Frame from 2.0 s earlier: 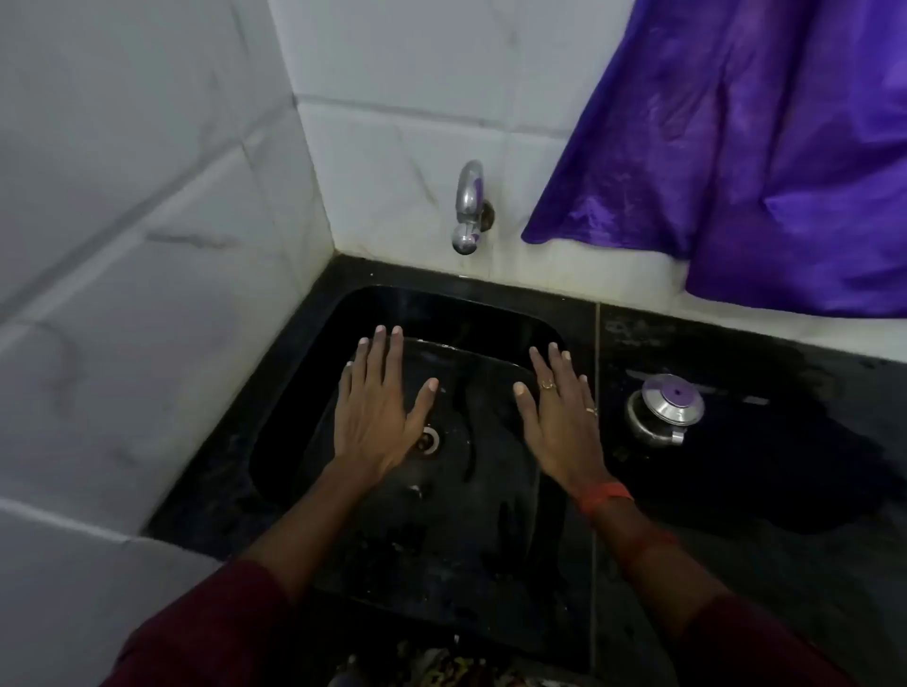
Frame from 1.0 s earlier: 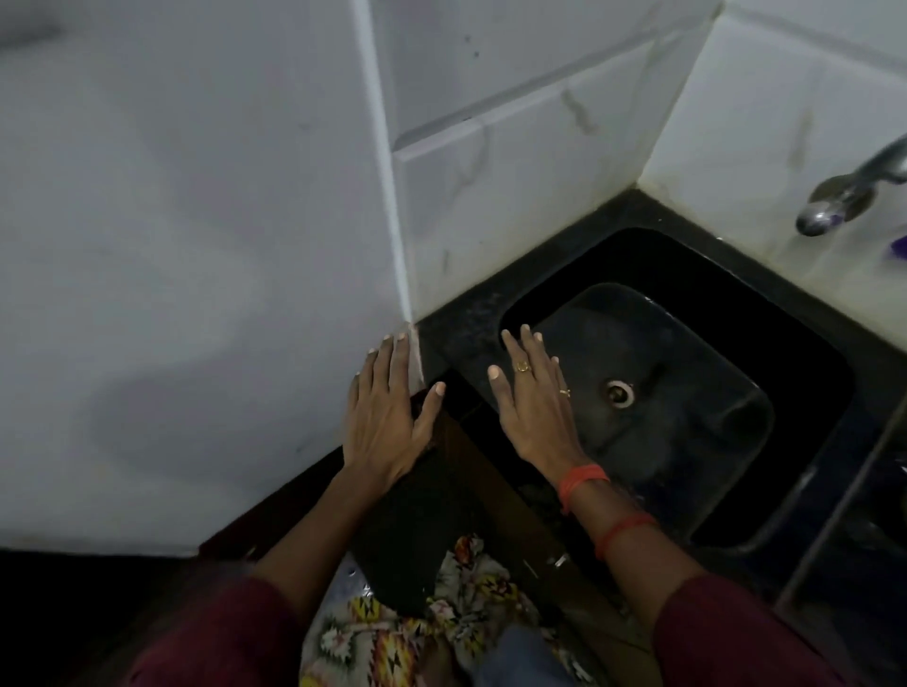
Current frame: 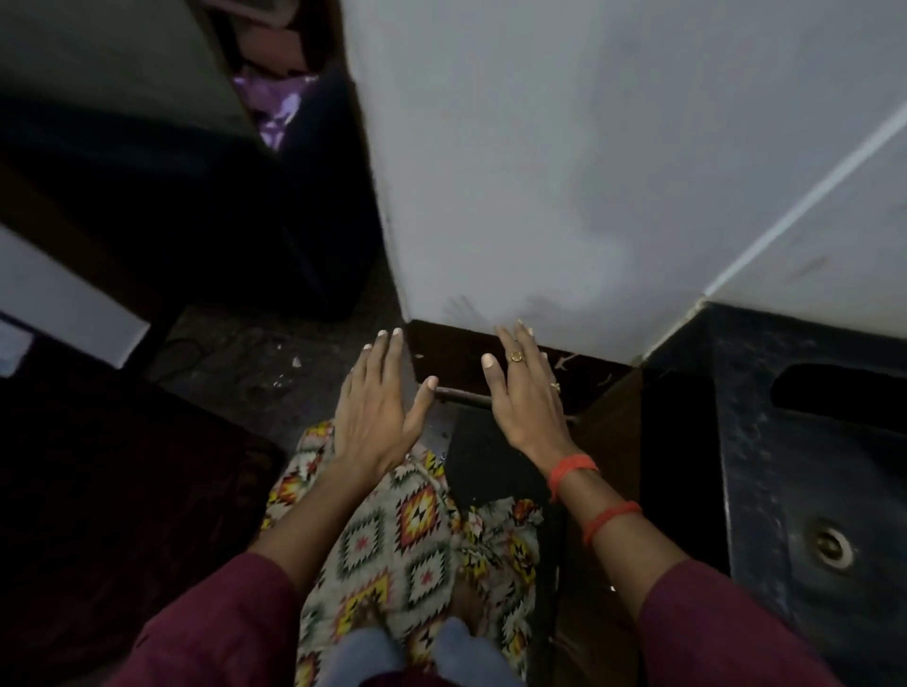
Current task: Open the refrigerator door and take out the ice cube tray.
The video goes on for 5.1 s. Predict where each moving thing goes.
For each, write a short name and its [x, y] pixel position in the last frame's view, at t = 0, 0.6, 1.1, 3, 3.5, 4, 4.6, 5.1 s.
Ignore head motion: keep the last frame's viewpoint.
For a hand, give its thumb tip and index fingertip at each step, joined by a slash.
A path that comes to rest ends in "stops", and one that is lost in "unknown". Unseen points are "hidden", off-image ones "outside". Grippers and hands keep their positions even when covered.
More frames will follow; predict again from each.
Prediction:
maroon refrigerator door: [99, 496] [99, 496] [99, 496] hidden [21, 438] [144, 369] [201, 299] [202, 274]
left hand: [430, 379]/[394, 333] [111, 485]/[55, 461] outside unknown
right hand: [489, 356]/[500, 325] [170, 436]/[185, 398] outside unknown

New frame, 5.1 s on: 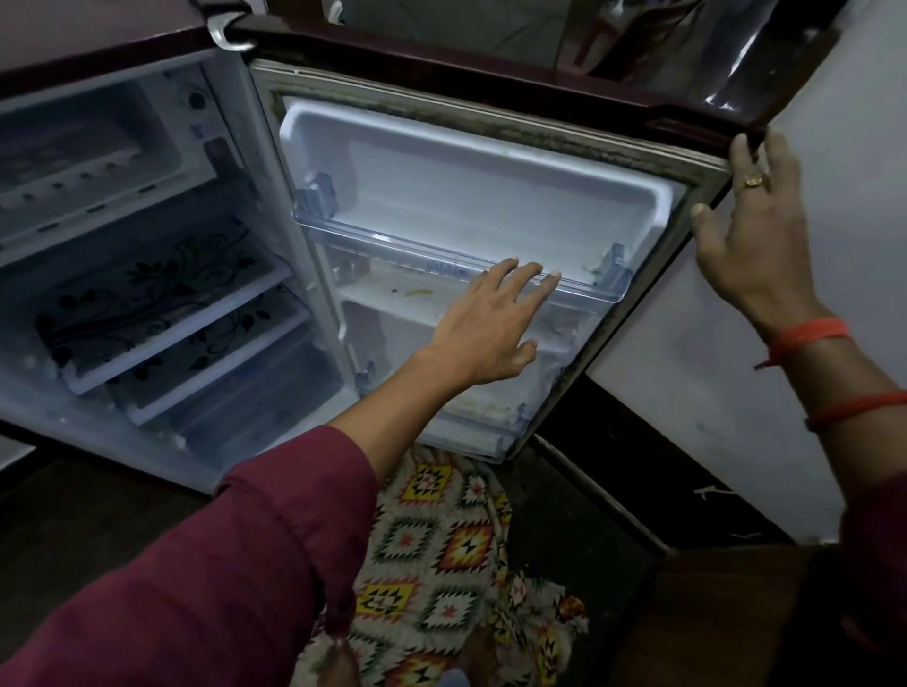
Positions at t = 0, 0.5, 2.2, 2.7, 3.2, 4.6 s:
maroon refrigerator door: [475, 255] [477, 253] [274, 308] stops
white ice cube tray: [59, 167] [59, 167] hidden hidden [63, 180] [290, 355]
left hand: [532, 341]/[549, 272] [481, 350]/[499, 275] unknown
right hand: [700, 206]/[751, 139] [621, 212]/[660, 141] unknown

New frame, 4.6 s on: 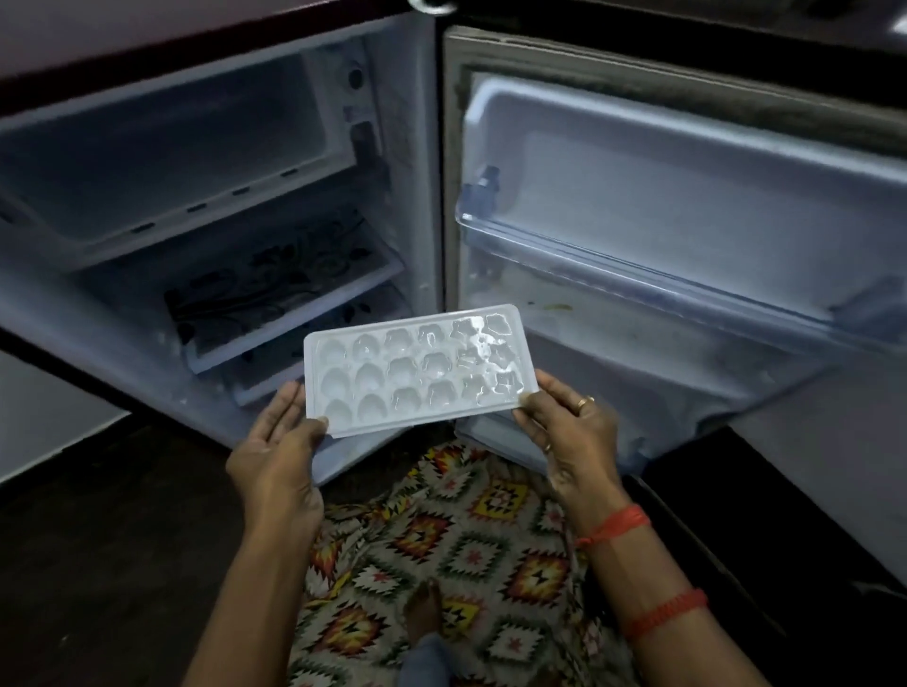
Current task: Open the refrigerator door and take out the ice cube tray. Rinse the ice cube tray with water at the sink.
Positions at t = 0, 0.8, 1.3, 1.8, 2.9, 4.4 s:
white ice cube tray: [419, 370] [847, 530] outside outside outside hidden
left hand: [325, 421]/[297, 388] [723, 495]/[699, 443] outside outside outside outside
right hand: [519, 398]/[529, 379] outside outside unknown

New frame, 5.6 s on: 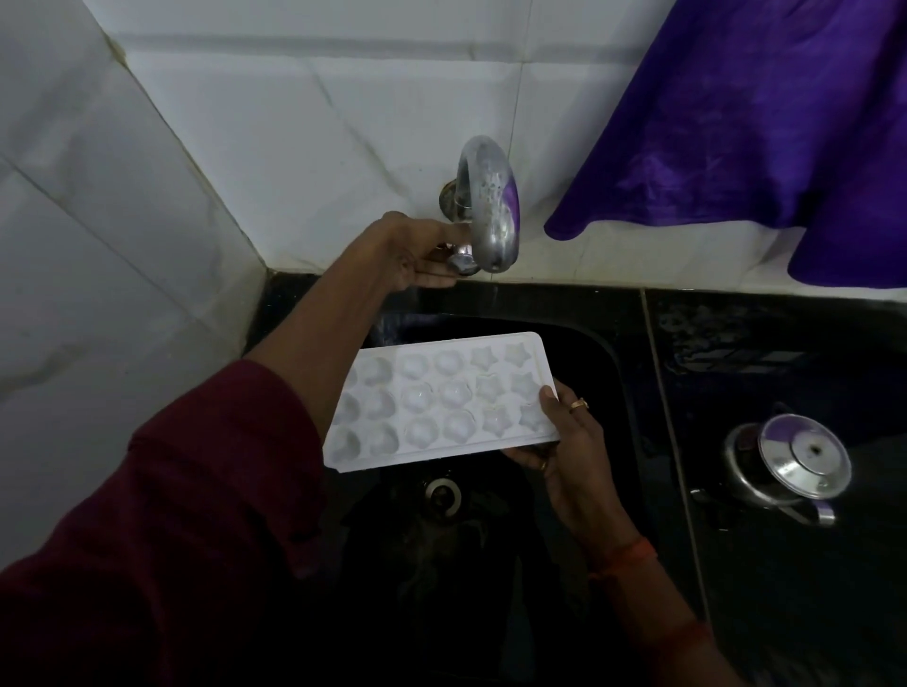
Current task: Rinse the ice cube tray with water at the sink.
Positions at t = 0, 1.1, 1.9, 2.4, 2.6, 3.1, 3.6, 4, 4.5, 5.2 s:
white ice cube tray: [437, 401] [417, 402] [463, 392] [499, 397] [510, 399] [519, 404] [519, 409] [497, 424] [439, 453] [416, 492]
left hand: [475, 243]/[465, 250] [472, 242]/[469, 249] [476, 241]/[469, 255] [466, 244]/[464, 258] [464, 245]/[465, 260] [474, 243]/[469, 256] [471, 242]/[463, 261] [382, 347]/[402, 373] [314, 431]/[381, 428] [288, 474]/[343, 480]
right hand: [538, 389]/[525, 379] [516, 390]/[504, 378] [558, 391]/[547, 376] [592, 401]/[581, 388] [603, 403]/[591, 390] [614, 410]/[603, 398] [618, 417]/[603, 404] [595, 428]/[581, 411] [541, 435]/[525, 421] [502, 464]/[495, 436]

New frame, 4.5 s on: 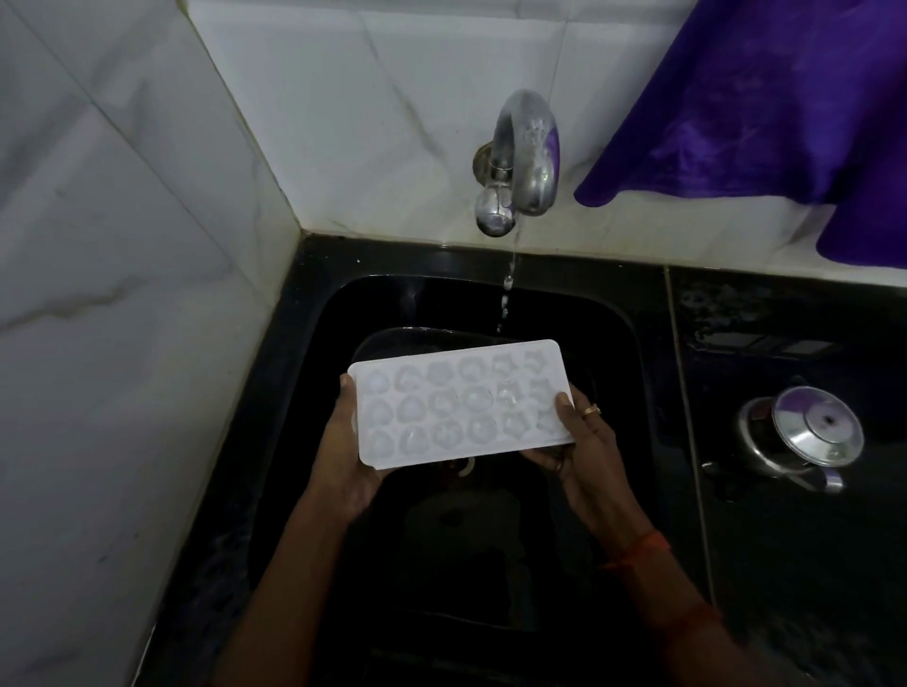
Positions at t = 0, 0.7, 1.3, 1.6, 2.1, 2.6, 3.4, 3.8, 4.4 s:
white ice cube tray: [461, 404] [438, 438] [445, 445] [442, 443] [445, 443] [450, 441] stops
left hand: [346, 373]/[408, 377] [321, 412]/[370, 424] [322, 415]/[368, 428] [319, 415]/[366, 427] [322, 414]/[370, 426] [326, 411]/[371, 423] [330, 404]/[374, 416] stops
right hand: [559, 394]/[544, 382] [520, 417]/[515, 391] [524, 423]/[526, 396] [526, 420]/[527, 393] [531, 416]/[536, 389] [535, 413]/[547, 396] [540, 416]/[543, 401] [510, 443]/[532, 420] [506, 456]/[533, 421]

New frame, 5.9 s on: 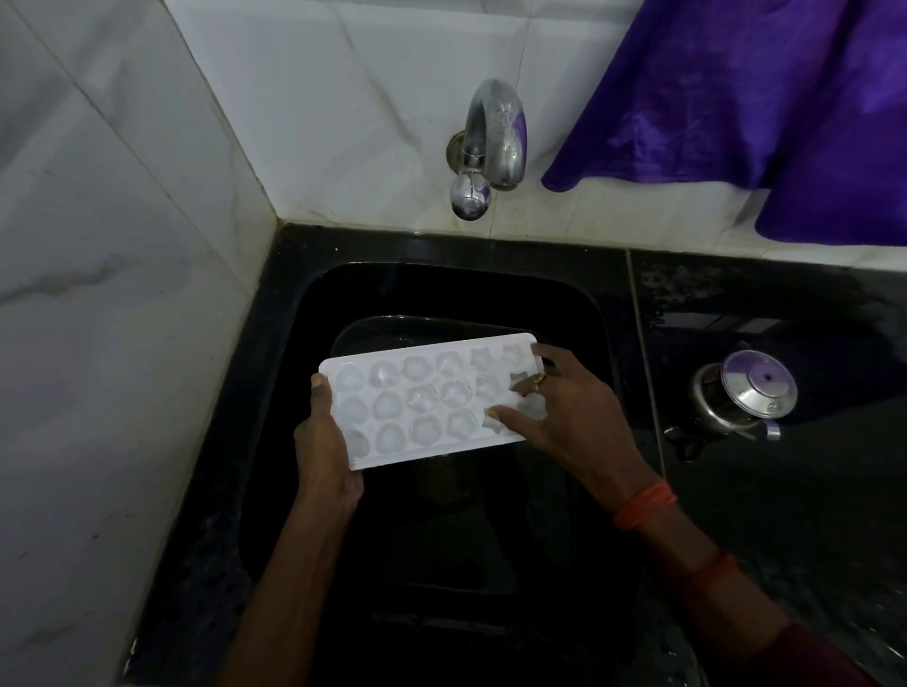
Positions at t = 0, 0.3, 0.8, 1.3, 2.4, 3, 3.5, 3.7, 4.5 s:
right hand: [488, 416]/[514, 389] [492, 420]/[519, 389] [498, 458]/[522, 418] [502, 458]/[526, 421] [504, 456]/[534, 425] [497, 460]/[527, 412] [496, 451]/[502, 427] [495, 451]/[505, 428] [491, 445]/[501, 418]

